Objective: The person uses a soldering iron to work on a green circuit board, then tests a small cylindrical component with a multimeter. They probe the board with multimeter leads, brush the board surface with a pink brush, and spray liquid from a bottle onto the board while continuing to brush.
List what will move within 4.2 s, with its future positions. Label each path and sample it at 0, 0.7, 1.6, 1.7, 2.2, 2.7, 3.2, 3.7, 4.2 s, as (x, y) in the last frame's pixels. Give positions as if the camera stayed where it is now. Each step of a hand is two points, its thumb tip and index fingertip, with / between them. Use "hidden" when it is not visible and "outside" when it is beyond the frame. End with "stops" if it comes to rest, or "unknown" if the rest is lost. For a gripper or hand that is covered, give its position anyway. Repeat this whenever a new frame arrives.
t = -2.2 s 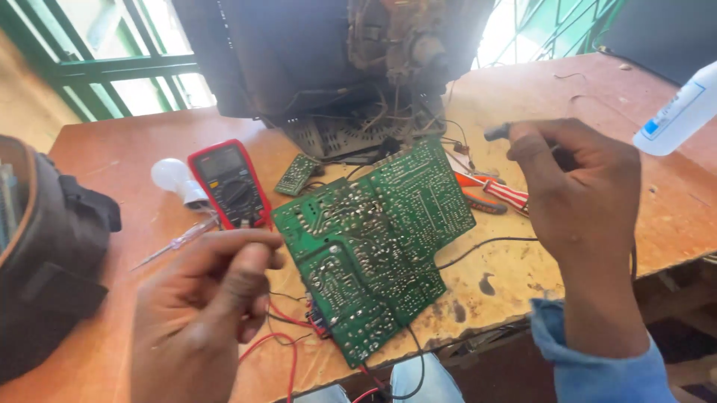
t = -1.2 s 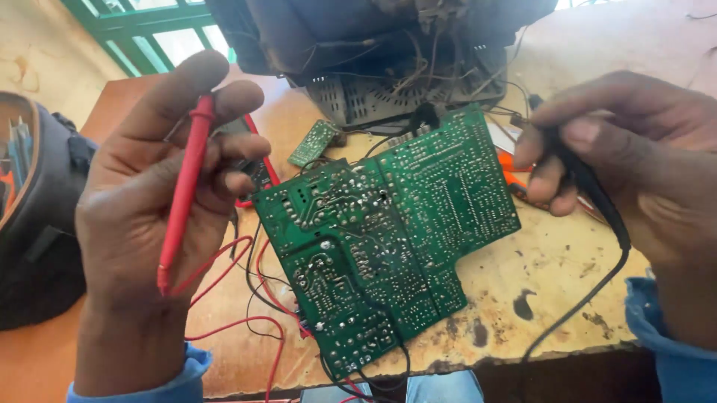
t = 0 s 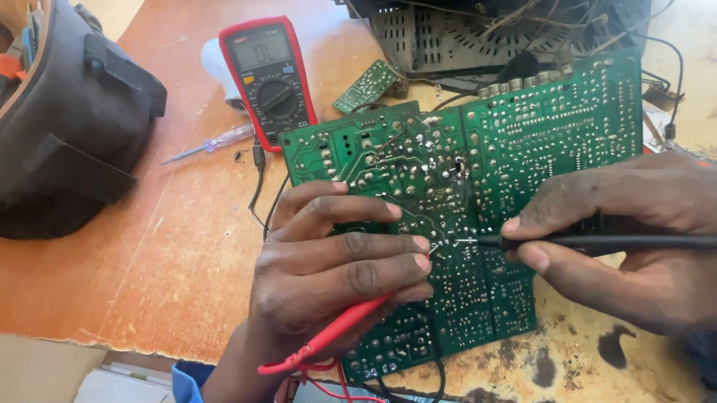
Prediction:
red multimeter probe: (353, 317) (351, 317) (351, 327) (350, 324) (344, 321) (338, 322) (332, 255) (296, 303) (55, 95)
black multimeter probe: (583, 242) (572, 248) (576, 253) (572, 251) (569, 255) (597, 239) (554, 200) (419, 248) (150, 112)
left hand: (430, 284)/(431, 271) (431, 284)/(427, 274) (440, 291)/(439, 278) (437, 289)/(437, 279) (433, 286)/(429, 279) (428, 279)/(424, 262) (400, 203)/(402, 192) (397, 238)/(450, 196) (186, 67)/(203, 85)
right hand: (520, 252)/(505, 233) (512, 252)/(497, 238) (514, 259)/(504, 247) (510, 254)/(496, 244) (511, 259)/(495, 245) (534, 235)/(516, 223) (529, 217)/(491, 199) (427, 302)/(450, 278) outside

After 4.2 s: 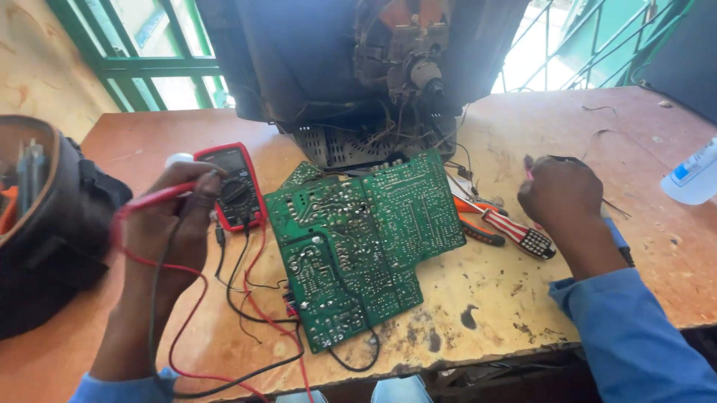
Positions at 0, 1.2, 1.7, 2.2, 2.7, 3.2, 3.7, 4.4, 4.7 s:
red multimeter probe: (162, 196) (268, 243) hidden hidden hidden hidden hidden hidden hidden
black multimeter probe: (193, 201) (226, 280) stops
large green circuit board: (364, 241) (364, 241) (359, 248) (354, 241) (357, 235) (359, 223) (348, 226) (359, 225) (356, 225)
pink toothbrush: (529, 170) (518, 157) (405, 240) (420, 235) (409, 238) (388, 219) (381, 220) (367, 252) (385, 220)
left hand: (213, 177)/(220, 185) (425, 224)/(471, 206) (287, 219)/(277, 192) (273, 196)/(280, 181) (282, 196)/(287, 180) (294, 194)/(291, 176) (291, 197)/(284, 174) (298, 192)/(288, 173) (297, 191)/(288, 173)
right hand: (535, 184)/(539, 177) (515, 178)/(534, 173) (437, 260)/(418, 239) (455, 259)/(430, 239) (438, 247)/(420, 238) (423, 226)/(402, 217) (419, 232)/(405, 216) (415, 254)/(388, 243) (420, 241)/(403, 224)

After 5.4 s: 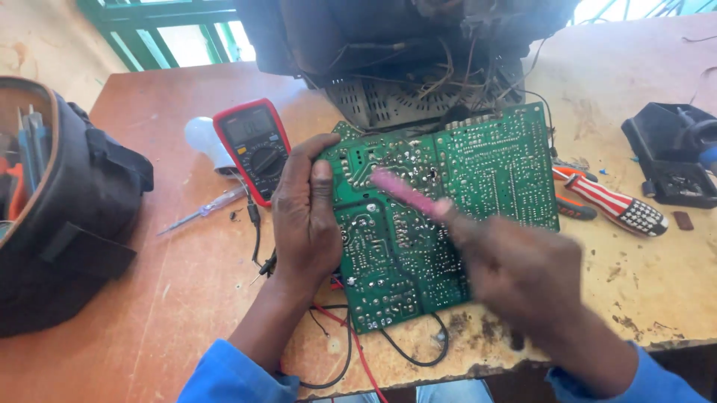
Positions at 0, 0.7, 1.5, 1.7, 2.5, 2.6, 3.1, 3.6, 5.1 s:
large green circuit board: (435, 207) (435, 217) (437, 218) (437, 218) (430, 221) (440, 218) (436, 218) (435, 222) (434, 225)
pink toothbrush: (420, 200) (458, 282) (496, 203) (459, 234) (543, 170) (458, 238) (440, 306) (448, 306) (489, 206)
right hand: (455, 233)/(443, 222) (509, 311)/(488, 294) (527, 236)/(518, 204) (496, 270)/(479, 237) (565, 207)/(559, 178) (485, 273)/(466, 235) (500, 325)/(464, 301) (494, 328)/(466, 299) (531, 240)/(520, 204)

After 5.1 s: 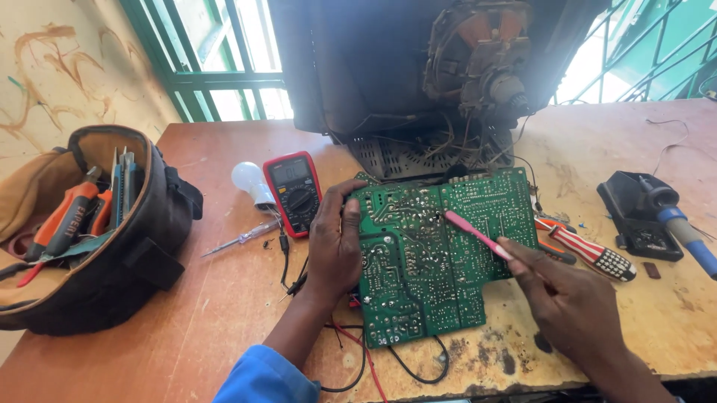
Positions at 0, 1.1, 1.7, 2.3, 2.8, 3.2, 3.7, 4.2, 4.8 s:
large green circuit board: (439, 246) (436, 244) (435, 247) (423, 242) (416, 241) (414, 238) (418, 236) (416, 239) (419, 233)
pink toothbrush: (484, 238) (494, 251) (594, 201) (533, 150) (594, 138) (543, 202) (565, 190) (520, 212) outside
orange and black combination pliers: (551, 237) (551, 237) (551, 237) (551, 237) (551, 237) (551, 237) (551, 237) (531, 223) (591, 169)
left hand: (352, 201)/(363, 186) (355, 199)/(366, 183) (351, 198)/(361, 181) (338, 186)/(350, 170) (343, 190)/(348, 177) (337, 198)/(340, 178) (338, 195)/(338, 170) (343, 197)/(338, 172) (332, 190)/(323, 171)
right hand: (518, 267)/(509, 238) (524, 283)/(512, 255) (567, 239)/(614, 251) (524, 198)/(548, 188) (568, 184)/(591, 181) (541, 236)/(576, 232) (531, 244)/(585, 238) (522, 240)/(546, 235) (622, 193)/(674, 203)

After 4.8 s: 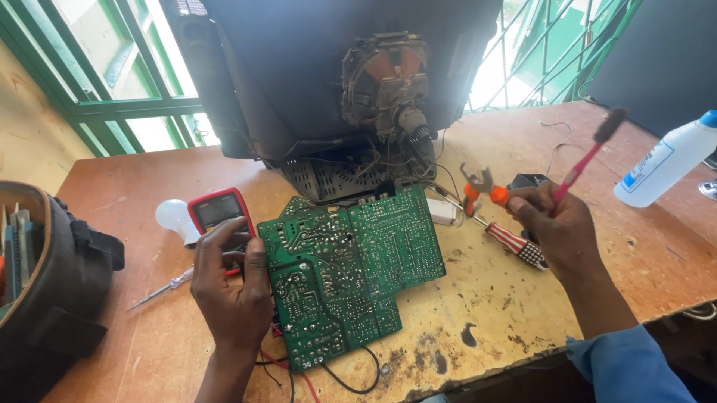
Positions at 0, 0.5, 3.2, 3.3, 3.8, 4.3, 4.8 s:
large green circuit board: (347, 266) (321, 284) (321, 284) (321, 284) (321, 284) (319, 284) (339, 277)
pink toothbrush: (578, 168) (491, 155) (515, 267) (485, 264) (412, 229) (418, 235) (382, 210)
orange and black combination pliers: (486, 193) (354, 191) outside stops
white plastic bottle with blue label: (663, 163) (663, 163) (459, 337) (420, 332) (347, 307) (389, 278) (374, 249)
blue bottle cap: (710, 119) hidden (416, 277) (368, 282) (304, 248) (260, 239) (248, 232)
left hand: (255, 241)/(244, 223) (264, 247)/(259, 206) (437, 277)/(427, 265) (401, 272)/(387, 259) (315, 253)/(324, 241) (270, 214)/(269, 246) (260, 219)/(261, 231)
right hand: (513, 208)/(549, 215) (387, 219)/(425, 231) (470, 350)/(487, 225) (457, 346)/(483, 256) (393, 321)/(431, 254) (406, 314)/(442, 256) (410, 283)/(423, 224)

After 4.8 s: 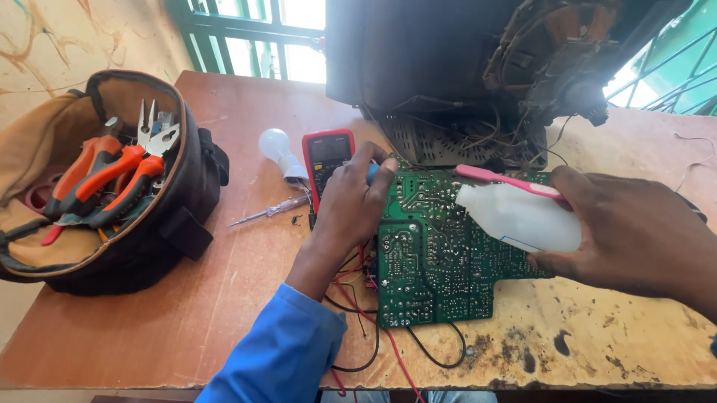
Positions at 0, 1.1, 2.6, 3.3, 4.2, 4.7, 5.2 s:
large green circuit board: (457, 241) (453, 228) (456, 220) (450, 221) (452, 215) (460, 222) (454, 222)
pink toothbrush: (518, 182) (415, 150) (561, 152) (507, 200) (469, 211) (531, 134) (473, 148)
white plastic bottle with blue label: (532, 221) (449, 182) (596, 183) (544, 238) (534, 251) (575, 170) (521, 182)
blue bottle cap: (373, 172) (350, 165) stops
left hand: (391, 162)/(383, 175) (377, 152)/(362, 174) stops
right hand: (532, 267)/(564, 208) (461, 216)/(478, 162) (610, 218)/(645, 169) (565, 272)/(570, 214) (554, 283)/(547, 228) (594, 196)/(612, 148) (541, 200)/(541, 148)

